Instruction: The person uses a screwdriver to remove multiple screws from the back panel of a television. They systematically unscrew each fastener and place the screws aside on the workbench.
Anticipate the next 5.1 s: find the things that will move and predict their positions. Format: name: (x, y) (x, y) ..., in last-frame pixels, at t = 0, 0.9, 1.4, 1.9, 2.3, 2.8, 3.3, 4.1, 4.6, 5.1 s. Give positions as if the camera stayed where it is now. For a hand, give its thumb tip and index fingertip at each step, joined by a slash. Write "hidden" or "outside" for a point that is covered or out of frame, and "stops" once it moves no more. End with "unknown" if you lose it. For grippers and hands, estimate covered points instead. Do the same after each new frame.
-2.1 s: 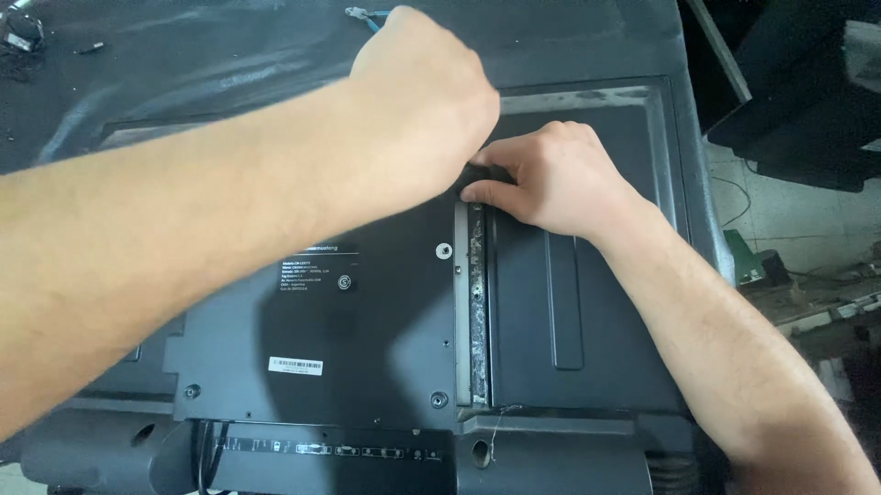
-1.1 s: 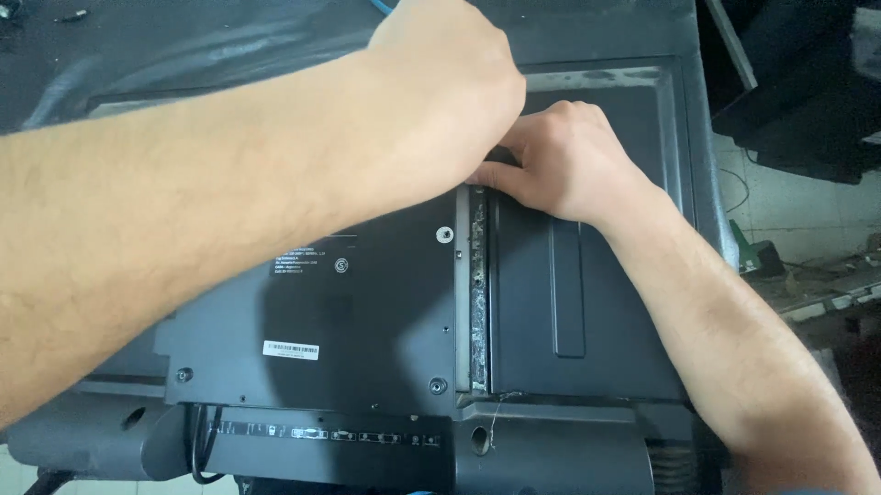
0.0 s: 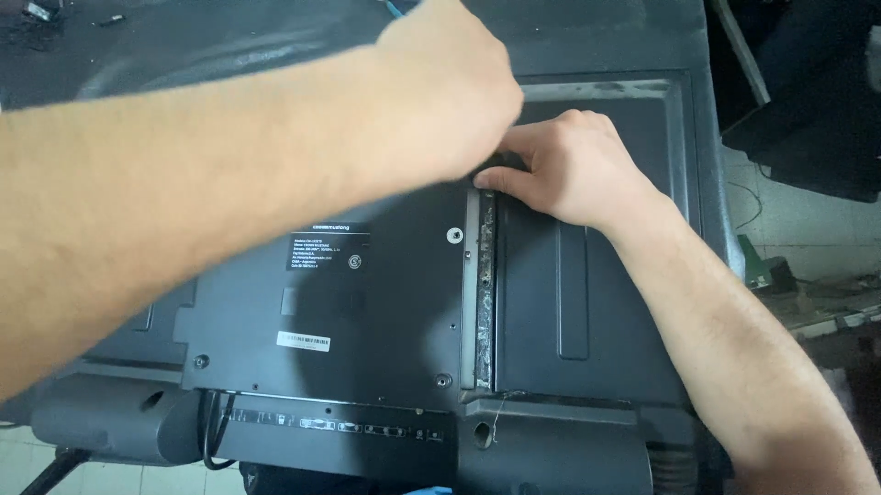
left hand: (451, 140)/(438, 150) outside outside outside outside outside outside outside outside/(208, 485) outside
right hand: (480, 175)/(516, 176) (757, 253)/(762, 271) outside (362, 486)/(346, 489) (379, 487)/outside outside outside outside outside (347, 447)/(368, 480)

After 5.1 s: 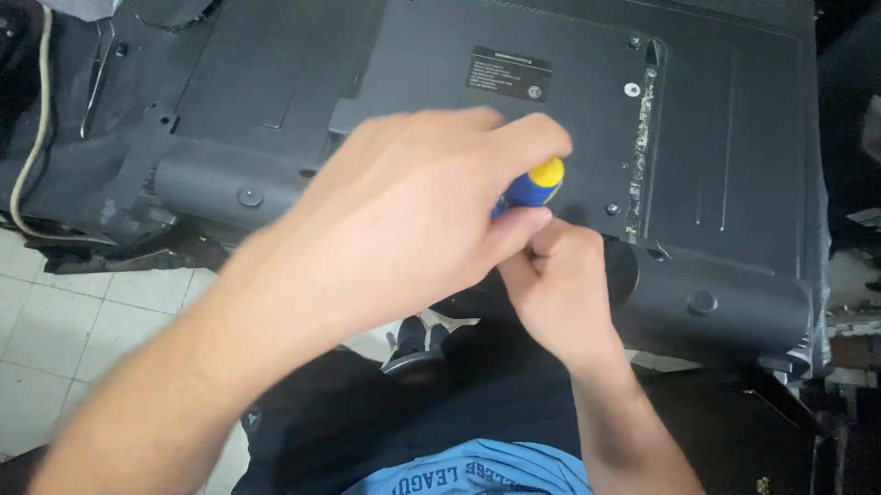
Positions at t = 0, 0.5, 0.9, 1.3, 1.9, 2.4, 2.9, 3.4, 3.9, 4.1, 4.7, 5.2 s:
blue and yellow screwdriver: (534, 186) hidden hidden hidden hidden hidden hidden hidden hidden hidden hidden (319, 345)
left hand: (527, 213)/(533, 174) (546, 155)/(499, 205) (536, 128)/(510, 177) (515, 148)/(502, 189) (541, 138)/(519, 170) (514, 135)/(498, 158) (521, 126)/(504, 180) (541, 162)/(481, 200) (487, 193)/(481, 218) (497, 178)/(477, 227) (529, 194)/(499, 215) (309, 376)/(328, 322)
right hand: (505, 234)/(522, 268) (525, 230)/(558, 274) (516, 238)/(561, 262) (515, 239)/(559, 262) (513, 238)/(556, 267) (498, 222)/(539, 271) (510, 228)/(557, 266) (501, 224)/(546, 267) (519, 247)/(562, 265) (519, 245)/(562, 267) (516, 223)/(551, 278) (484, 369)/(474, 381)

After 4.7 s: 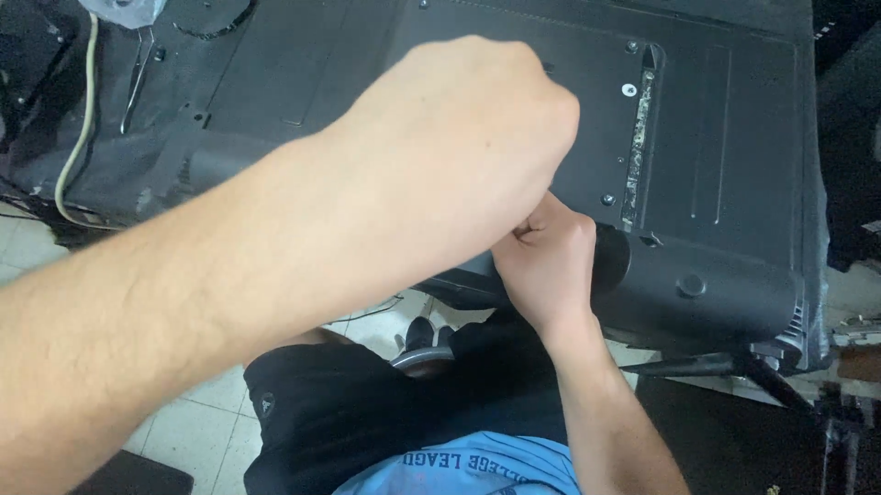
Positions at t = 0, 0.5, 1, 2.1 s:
blue and yellow screwdriver: hidden (332, 284) (299, 372) (362, 353)
left hand: (518, 166)/(491, 185) (323, 307)/(340, 266) (228, 340)/(273, 336) (328, 359)/(335, 342)
right hand: (512, 204)/(543, 253) (485, 356)/(476, 368) (442, 329)/(424, 303) (460, 328)/(427, 321)

